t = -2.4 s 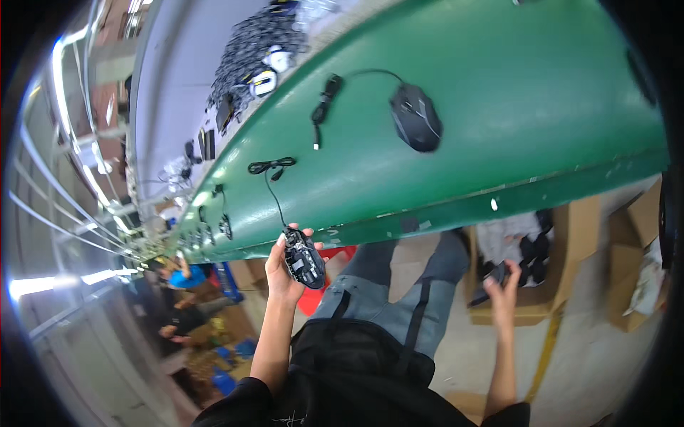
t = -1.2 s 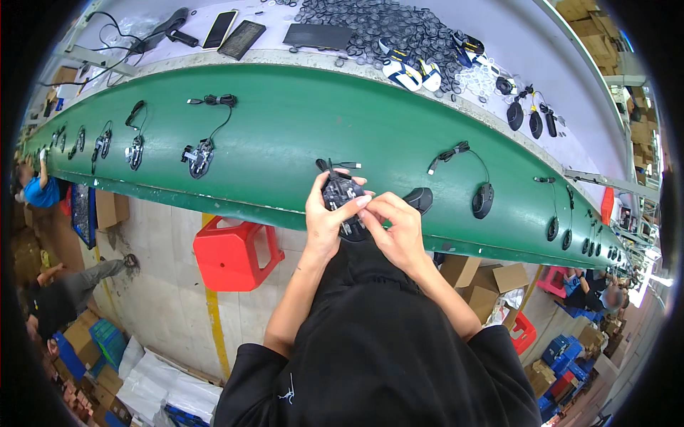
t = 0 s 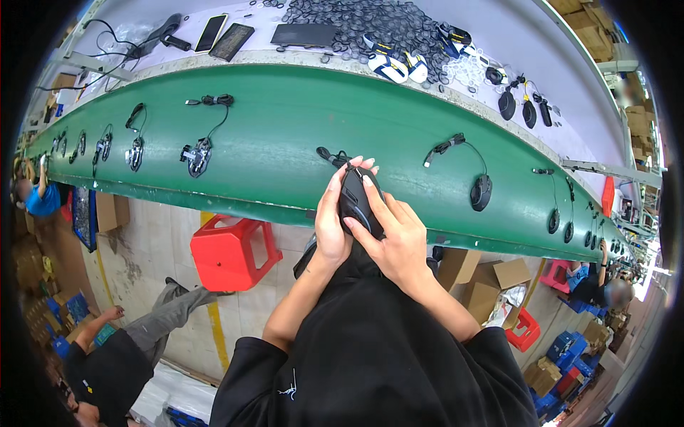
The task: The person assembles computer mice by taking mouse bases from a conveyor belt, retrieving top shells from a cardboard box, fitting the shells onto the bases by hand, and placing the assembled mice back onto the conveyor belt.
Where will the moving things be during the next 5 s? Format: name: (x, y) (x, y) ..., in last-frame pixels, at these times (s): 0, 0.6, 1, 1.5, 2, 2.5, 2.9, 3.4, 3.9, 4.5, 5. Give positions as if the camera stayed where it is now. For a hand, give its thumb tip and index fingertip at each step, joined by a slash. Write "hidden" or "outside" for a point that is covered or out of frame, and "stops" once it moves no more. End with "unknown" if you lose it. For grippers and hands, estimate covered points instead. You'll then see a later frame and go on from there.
wired mouse base: (348, 205) (346, 210) (350, 210) (346, 215) (353, 210) (344, 214) (339, 206) (329, 198) (316, 204) (318, 205) (312, 195)
black mouse top shell: (360, 201) (361, 205) (364, 209) (369, 217) (359, 225) (342, 225) (345, 212) (337, 194) (325, 192) (327, 199) (319, 197)
left hand: (331, 178)/(360, 160) (329, 178)/(368, 159) (356, 194)/(361, 159) (357, 212)/(364, 189) (311, 210)/(341, 194) (287, 208)/(318, 192) (314, 223)/(329, 179) (331, 199)/(319, 175) (310, 193)/(316, 173) (325, 208)/(320, 185) (303, 175)/(327, 170)
right hand: (351, 223)/(368, 180) (356, 231)/(376, 187) (356, 240)/(388, 180) (362, 247)/(393, 185) (368, 259)/(384, 213) (356, 258)/(368, 217) (389, 205)/(364, 206) (354, 216)/(368, 204) (349, 220)/(360, 207) (358, 219)/(368, 212) (339, 230)/(336, 227)

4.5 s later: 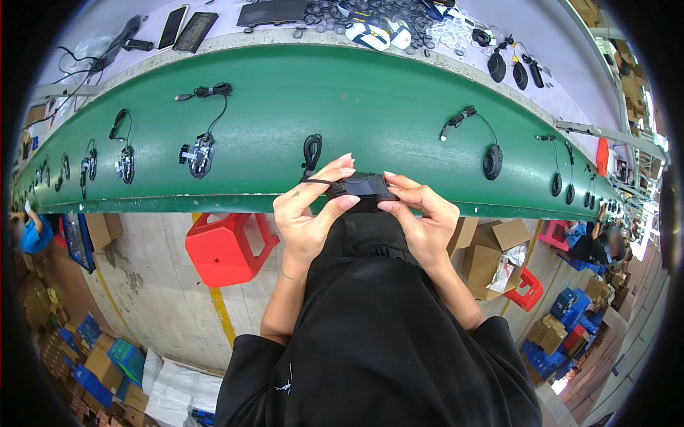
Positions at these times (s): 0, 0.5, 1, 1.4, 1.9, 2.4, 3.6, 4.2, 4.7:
wired mouse base: (361, 196) (354, 187) (339, 190) (328, 200) (320, 170) (308, 167) (421, 153) (412, 154) (412, 154)
black mouse top shell: (362, 187) (354, 186) (338, 199) (327, 206) (320, 169) (308, 166) (421, 152) (412, 154) (412, 154)
wired mouse base: (200, 156) (200, 156) (200, 156) (200, 156) (200, 156) (200, 156) (207, 158) (255, 161) (259, 151)
left hand: (355, 195)/(347, 171) (324, 162)/(346, 153) (287, 188)/(322, 167) (285, 202)/(306, 182) (311, 158)/(319, 143) (311, 170)/(308, 142) (205, 154)/(180, 149) (252, 162)/(262, 163) (252, 155)/(269, 158)
right hand: (384, 200)/(394, 192) (369, 214)/(368, 213) (361, 228)/(372, 196) (351, 229)/(362, 197) (345, 181)/(348, 164) (337, 185)/(340, 159) (432, 156)/(433, 157) (260, 191)/(257, 161) (268, 173)/(266, 155)

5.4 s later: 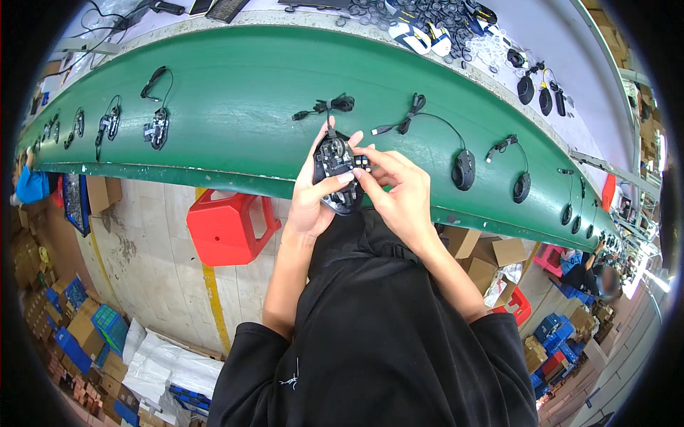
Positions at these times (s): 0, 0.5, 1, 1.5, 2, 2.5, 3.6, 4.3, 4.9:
wired mouse base: (338, 174) (323, 175) (303, 177) (307, 174) (292, 170) (281, 169) (251, 162) (263, 164) (256, 161)
left hand: (345, 171)/(338, 123) (342, 179)/(317, 112) (331, 181)/(293, 109) (339, 185)/(306, 108) (331, 181)/(301, 108) unknown
right hand: (361, 174)/(361, 150) (363, 184)/(367, 158) (352, 199)/(360, 170) (367, 186)/(369, 158) (346, 204)/(350, 175) (338, 205)/(342, 177) (316, 199)/(310, 173) (321, 181)/(331, 146) (312, 173)/(307, 161)

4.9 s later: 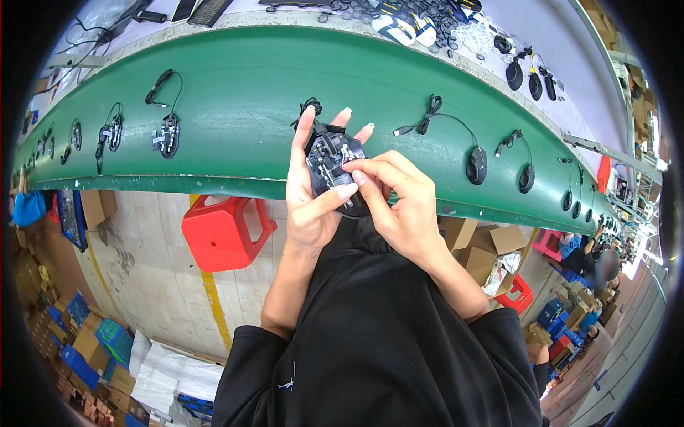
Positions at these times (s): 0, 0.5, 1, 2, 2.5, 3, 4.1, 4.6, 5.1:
wired mouse base: (337, 171) (329, 176) (314, 154) (289, 140) (321, 153) (306, 183) (331, 183) (329, 184) (329, 192)
black mouse top shell: hidden hidden hidden (406, 230) (428, 253) (378, 256) (358, 174) (341, 180) (340, 186)
left hand: (354, 188)/(312, 108) (339, 187)/(312, 113) (317, 148)/(309, 126) (298, 132)/(292, 105) (327, 147)/(321, 124) (310, 179)/(313, 149) (317, 157)/(336, 130) (303, 173)/(328, 130) (305, 171)/(330, 134)
right hand: (360, 178)/(356, 166) (347, 181)/(345, 173) (326, 188)/(324, 165) (402, 231)/(411, 229) (431, 252)/(432, 243) (373, 260)/(363, 245) (350, 186)/(374, 145) (329, 209)/(345, 170) (338, 217)/(346, 177)

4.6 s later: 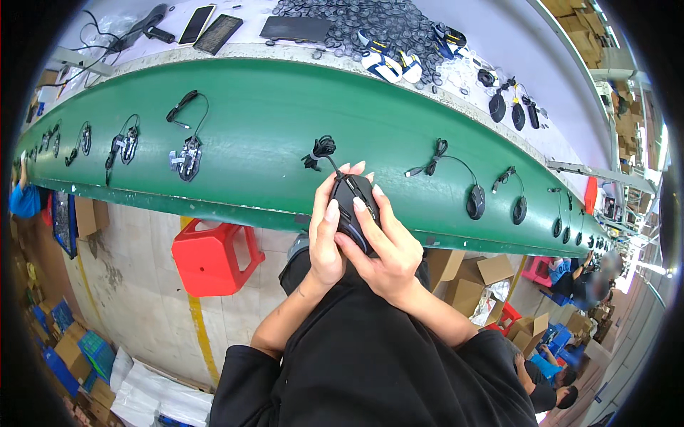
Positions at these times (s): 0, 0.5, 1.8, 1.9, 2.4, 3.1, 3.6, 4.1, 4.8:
wired mouse base: (344, 211) (341, 219) (329, 227) (328, 233) (319, 225) (308, 219) (303, 213) (298, 211) (295, 202)
black mouse top shell: (355, 208) (350, 214) (343, 223) (346, 232) (320, 237) (306, 228) (310, 209) (302, 198) (296, 200)
left hand: (325, 200)/(344, 165) (328, 199)/(347, 169) (334, 215)/(341, 178) (340, 227)/(343, 191) (272, 236)/(301, 210) (240, 213)/(270, 188) (284, 212)/(277, 180) (292, 201)/(279, 175) (271, 176)/(295, 162)
right hand: (342, 234)/(360, 200) (349, 241)/(360, 206) (338, 261)/(364, 189) (342, 256)/(366, 192) (343, 272)/(359, 211) (330, 262)/(337, 219) (335, 222)/(337, 196) (325, 220)/(337, 208) (318, 243)/(321, 207)

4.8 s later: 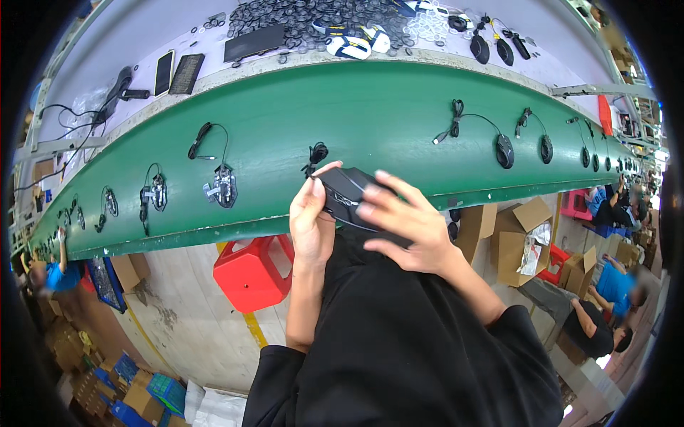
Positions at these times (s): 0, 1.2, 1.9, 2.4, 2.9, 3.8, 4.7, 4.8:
wired mouse base: (351, 199) (342, 228) (389, 106) (410, 139) stops
black mouse top shell: (351, 196) (342, 230) (389, 104) (410, 138) stops
wired mouse base: (224, 186) (224, 186) (227, 172) (231, 190) (268, 185) (296, 188) (275, 196) (274, 195)
left hand: (317, 181)/(334, 161) (357, 242)/(345, 214) (239, 173)/(228, 173) (230, 185)/(216, 188) (259, 191)/(269, 191) (303, 185)/(287, 156) (296, 203)/(271, 155) (296, 203)/(270, 155)
right hand: (377, 229)/(373, 196) (364, 239)/(368, 208) (396, 110)/(401, 102) (406, 146)/(417, 140) (277, 204)/(270, 188) (318, 183)/(319, 166) (308, 212)/(309, 197) (307, 213)/(308, 197)

